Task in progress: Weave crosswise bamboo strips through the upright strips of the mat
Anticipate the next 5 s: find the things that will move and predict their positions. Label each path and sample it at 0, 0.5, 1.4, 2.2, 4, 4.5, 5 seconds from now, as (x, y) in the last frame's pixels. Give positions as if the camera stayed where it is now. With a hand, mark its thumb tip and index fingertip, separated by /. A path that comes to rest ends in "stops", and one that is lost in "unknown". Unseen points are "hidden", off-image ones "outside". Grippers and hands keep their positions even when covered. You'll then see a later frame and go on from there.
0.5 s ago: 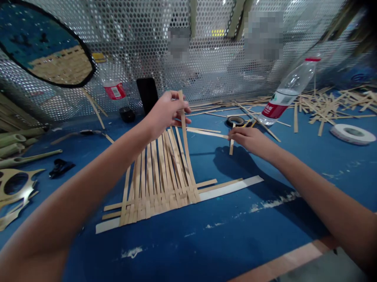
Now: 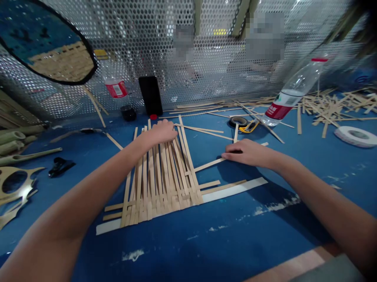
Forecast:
long flat bamboo strip: (224, 159) (228, 159) (231, 159) (230, 159) (220, 164) (221, 165) (221, 168)
left hand: (179, 133)/(175, 128) (177, 130)/(173, 126) (174, 108)/(177, 109) (181, 128)/(184, 143) (174, 133)/(170, 130) (172, 133)/(168, 129) (173, 88)/(175, 106)
right hand: (220, 156)/(234, 161) (221, 156)/(238, 162) (223, 157)/(238, 163) (224, 157)/(228, 161) (219, 164)/(218, 166) (219, 165)/(221, 166) (222, 167)/(223, 169)

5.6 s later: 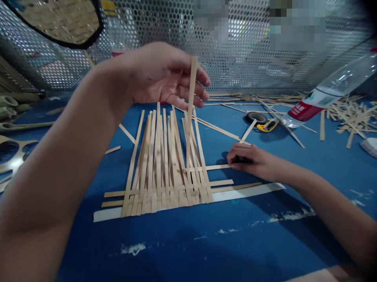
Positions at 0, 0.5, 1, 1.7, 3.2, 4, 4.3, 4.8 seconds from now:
left hand: (200, 67)/(204, 87) (175, 119)/(175, 120) (179, 119)/(174, 117) (170, 104)/(172, 102) (182, 87)/(182, 89) (178, 131)/(171, 141) (180, 137)/(171, 140) (184, 163)/(179, 157)
right hand: (229, 164)/(231, 167) (229, 166)/(230, 167) (214, 174)/(200, 167) (196, 183)/(182, 179) (200, 181)/(183, 177) (200, 182)/(185, 176) stops

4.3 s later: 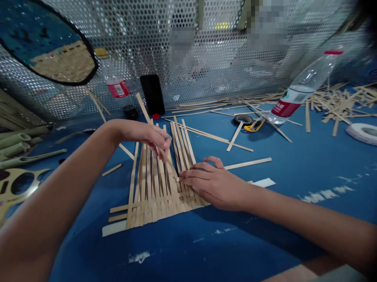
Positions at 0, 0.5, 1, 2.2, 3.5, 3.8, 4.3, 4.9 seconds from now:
left hand: (170, 152)/(164, 154) (177, 174)/(174, 168) (174, 174)/(168, 173) (171, 173)/(170, 170) (167, 130)/(164, 127) (156, 109)/(158, 106) (159, 115)/(157, 113) (158, 114)/(158, 113)
right hand: (195, 189)/(181, 185) (197, 188)/(181, 183) (215, 147)/(208, 148) (221, 167)/(228, 168) (217, 168)/(224, 167) stops

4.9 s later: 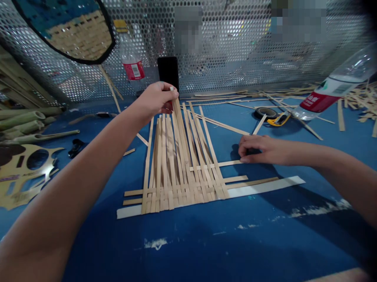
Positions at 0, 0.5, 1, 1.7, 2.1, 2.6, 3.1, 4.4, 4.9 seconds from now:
long flat bamboo strip: (240, 161) (241, 161) (240, 161) (238, 164) (234, 164) (228, 162) (230, 162) (240, 160) (241, 161)
left hand: (177, 95)/(177, 94) (186, 126)/(183, 128) (181, 118)/(181, 124) unknown
right hand: (239, 161)/(245, 161) (239, 161)/(244, 161) (239, 160)/(243, 161) (238, 162)/(245, 163) (234, 162)/(241, 162) (226, 161)/(231, 161) (239, 160)/(243, 161) (245, 158)/(249, 160) (252, 158)/(258, 159)

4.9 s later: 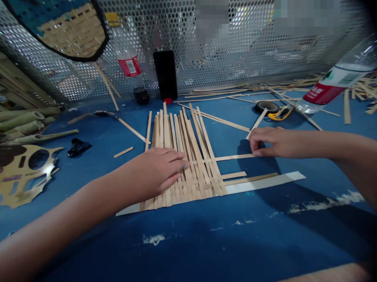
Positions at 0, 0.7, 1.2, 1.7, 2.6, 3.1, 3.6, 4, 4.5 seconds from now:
long flat bamboo strip: (240, 157) (241, 157) (241, 157) (239, 157) (243, 155) (241, 153) (245, 153) (253, 148) (256, 147)
left hand: (181, 176)/(188, 166) (181, 172)/(185, 166) (186, 160)/(183, 160) (188, 139)/(186, 133) (187, 138)/(184, 129) (186, 138)/(184, 132) (186, 138)/(184, 132) (185, 138)/(183, 130) (193, 149)/(190, 144)
right hand: (252, 154)/(258, 155) (260, 152)/(269, 154) (260, 153)/(270, 154) (260, 153)/(269, 153) (227, 156)/(228, 160) (228, 155)/(228, 159) (230, 155)/(231, 158) (239, 149)/(239, 153) (242, 150)/(240, 152)

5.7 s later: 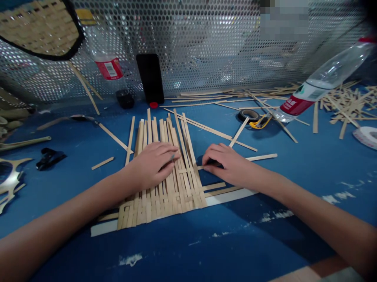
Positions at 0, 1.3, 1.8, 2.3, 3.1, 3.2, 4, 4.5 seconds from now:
long flat bamboo strip: (227, 163) (235, 164) (233, 164) (232, 163) (225, 165) stops
partly woven bamboo mat: (161, 172) (161, 170) (161, 169) (164, 171) (155, 178) (157, 177) (161, 170) (163, 175)
left hand: (176, 163)/(180, 158) (151, 128)/(136, 95) (173, 153)/(173, 146) (177, 124)/(172, 122) (186, 74)/(186, 106) (192, 113)/(184, 131) (170, 124)/(166, 119) (171, 99)/(172, 93)

